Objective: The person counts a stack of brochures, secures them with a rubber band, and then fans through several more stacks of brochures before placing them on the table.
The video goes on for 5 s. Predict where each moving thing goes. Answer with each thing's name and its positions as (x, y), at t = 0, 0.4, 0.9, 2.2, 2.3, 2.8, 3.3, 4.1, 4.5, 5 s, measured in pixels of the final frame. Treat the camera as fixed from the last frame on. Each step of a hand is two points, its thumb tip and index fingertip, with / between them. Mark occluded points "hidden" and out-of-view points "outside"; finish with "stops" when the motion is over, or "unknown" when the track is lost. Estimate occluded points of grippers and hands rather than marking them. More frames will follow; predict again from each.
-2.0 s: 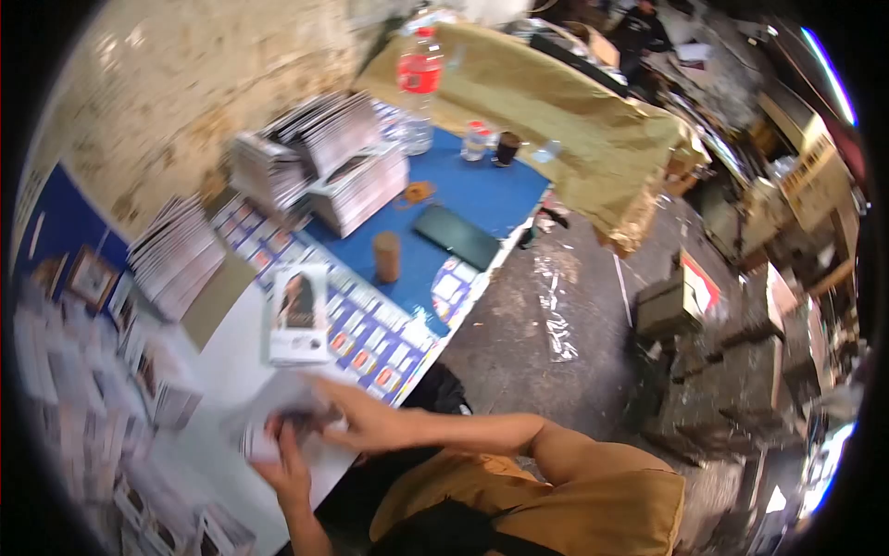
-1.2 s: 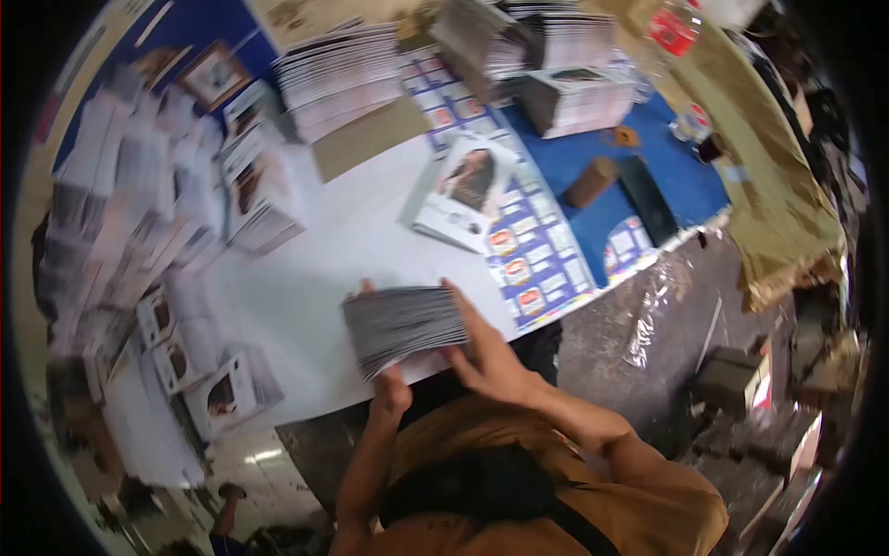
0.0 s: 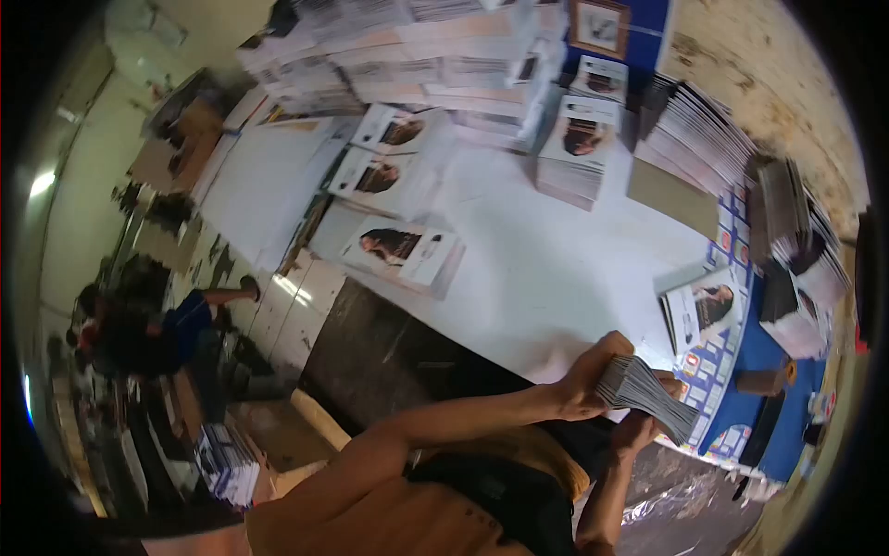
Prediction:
stack of brochures: (647, 396) (684, 363) (621, 372) (629, 338) (634, 339) (555, 321) (556, 308) (622, 327) (631, 335) (622, 330)
left hand: (624, 407)/(627, 368) (647, 394)/(640, 355) (600, 394)/(597, 360) (389, 247)/(398, 248) (395, 268)/(400, 263) (527, 310)/(531, 296) (549, 304)/(546, 284) (584, 381)/(577, 275) (593, 390)/(592, 270) (582, 371)/(584, 284)
right hand: (639, 401)/(640, 393) (669, 391)/(669, 368) (620, 408)/(662, 348) (642, 382)/(647, 375) (654, 377)/(657, 367) (593, 348)/(577, 342) (580, 402)/(575, 400) (617, 398)/(661, 316) (620, 401)/(674, 316) (618, 386)/(635, 336)

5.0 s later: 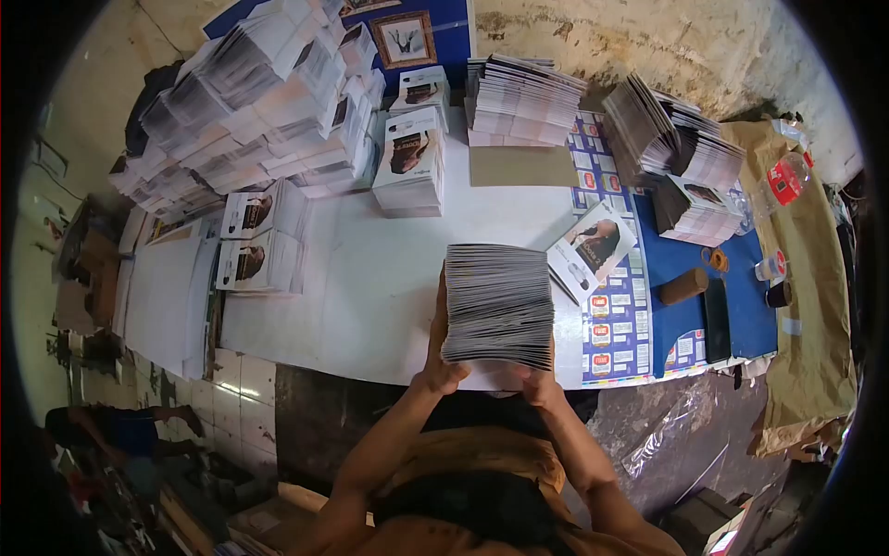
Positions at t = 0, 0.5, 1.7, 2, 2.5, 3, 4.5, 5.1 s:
stack of brochures: (497, 309) (496, 300) (493, 309) (491, 303) (490, 302) (538, 301) hidden (525, 314)
left hand: (464, 362)/(446, 284) (451, 353)/(444, 301) (444, 372)/(442, 318) (438, 343)/(446, 305) (467, 338)/(460, 313) (521, 326)/(509, 281) unknown
right hand: (514, 360)/(524, 307) (521, 361)/(535, 290) (524, 363)/(554, 277) (528, 359)/(554, 281) (532, 351)/(540, 299) (542, 341)/(541, 301) (725, 259)/(727, 260) (740, 233)/(735, 236)

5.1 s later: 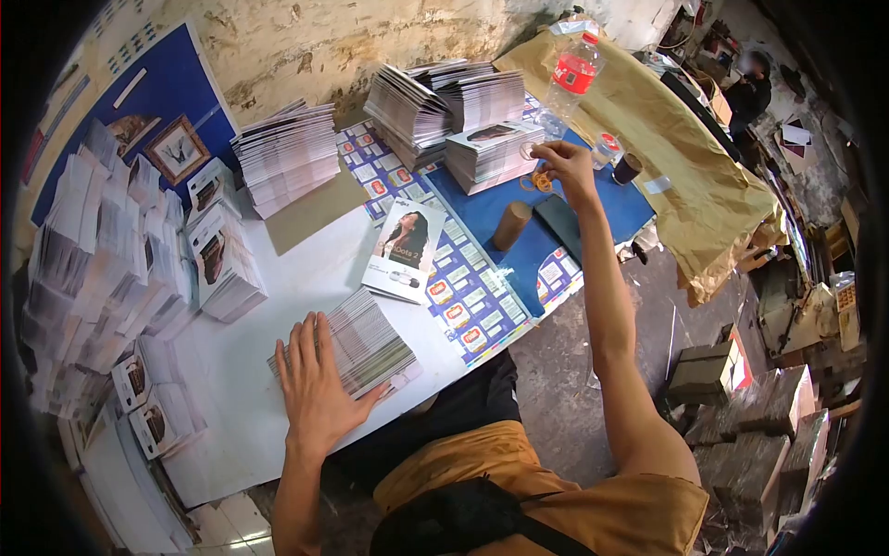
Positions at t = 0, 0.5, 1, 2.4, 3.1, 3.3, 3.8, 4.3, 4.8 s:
stack of brochures: (358, 347) (359, 348) (359, 348) (343, 351) (348, 348) (359, 343) (363, 358) (315, 362) (302, 349)
rubber band: (529, 150) (540, 175) (545, 188) (386, 269) (338, 349) (342, 350) (356, 359) hidden hidden
right hand: (538, 146)/(536, 151) (549, 173)/(550, 176) (549, 188)/(559, 189) (378, 259)/(363, 227) (362, 382)/(332, 313) (393, 382)/(358, 293) (407, 384)/(378, 300) (379, 395)/(341, 335) (343, 395)/(339, 310)

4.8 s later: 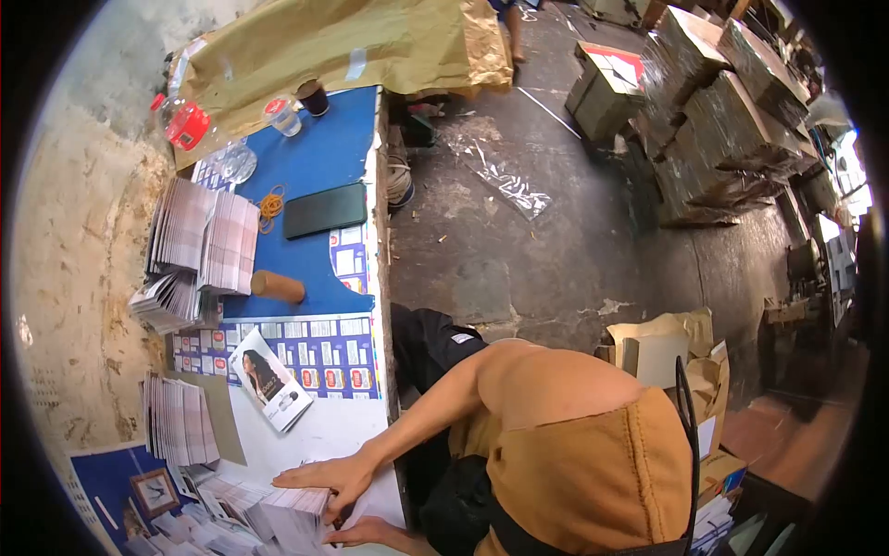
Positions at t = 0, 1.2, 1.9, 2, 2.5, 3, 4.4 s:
stack of brochures: (294, 517) (300, 511) (325, 469) (326, 440) (293, 494) (321, 534) outside
left hand: (340, 484)/(320, 477) (328, 515)/(305, 497) (352, 523)/(312, 508) (348, 513)/(306, 508) (317, 512)/(284, 530) (329, 539)/(310, 554) outside
right hand: (339, 512)/(277, 479) (327, 510)/(287, 464) (377, 472)/(342, 435) (398, 428)/(382, 427) (345, 465)/(307, 449) (306, 444)/(274, 413) unknown

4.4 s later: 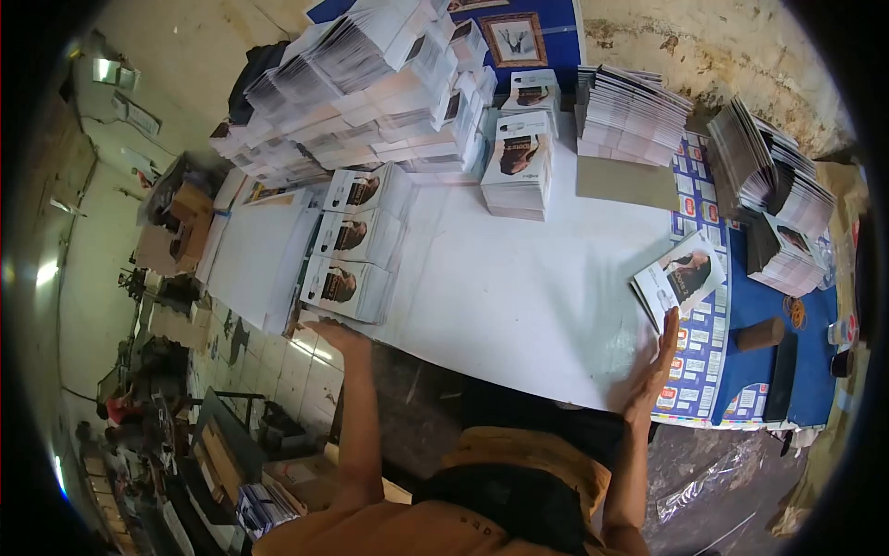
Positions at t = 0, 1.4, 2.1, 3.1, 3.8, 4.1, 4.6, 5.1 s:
thick stack of brochures: (632, 121) (624, 122) (633, 120) (593, 334) (597, 330) (595, 323) (598, 314) (611, 289)
left hand: (299, 319)/(317, 307) (634, 88)/(598, 136) (637, 121)/(623, 133) (558, 371)/(554, 289) (568, 379)/(558, 298) (570, 375)/(553, 299) (573, 387)/(547, 340) (557, 355)/(553, 341)

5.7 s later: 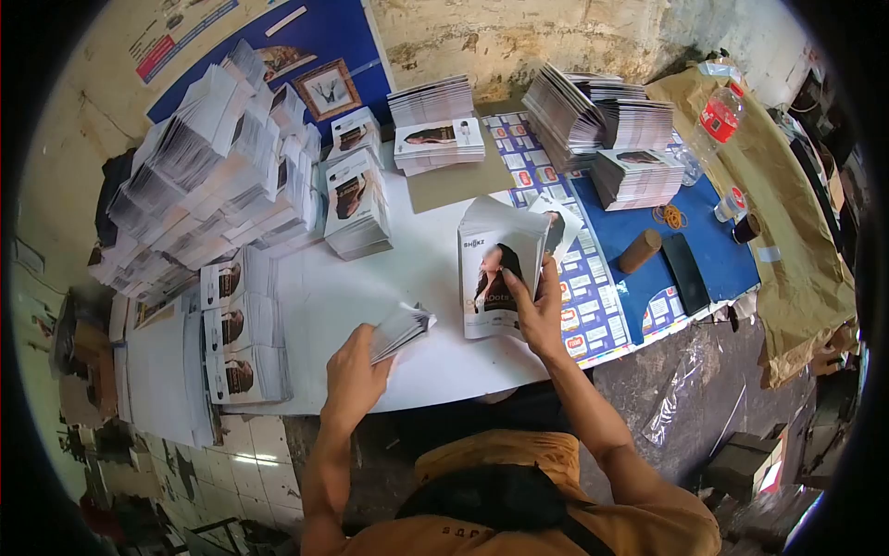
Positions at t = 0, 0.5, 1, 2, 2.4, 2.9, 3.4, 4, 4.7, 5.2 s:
thick stack of brochures: (500, 271) (476, 305) (468, 301) (477, 318) (501, 312) (502, 315) stops
left hand: (392, 356)/(373, 331) (478, 368)/(464, 332) (476, 344)/(430, 302) (475, 368)/(437, 285) (486, 369)/(450, 275) (481, 397)/(414, 346) (496, 412)/(434, 358) (488, 413)/(438, 370) (488, 411)/(438, 372) (489, 413)/(438, 363)
right hand: (509, 272)/(519, 255) (479, 296)/(489, 274) (499, 305)/(487, 281) (493, 367)/(518, 290) (499, 362)/(511, 324) (493, 361)/(521, 318) (491, 358)/(520, 323) (496, 363)/(521, 328) stops

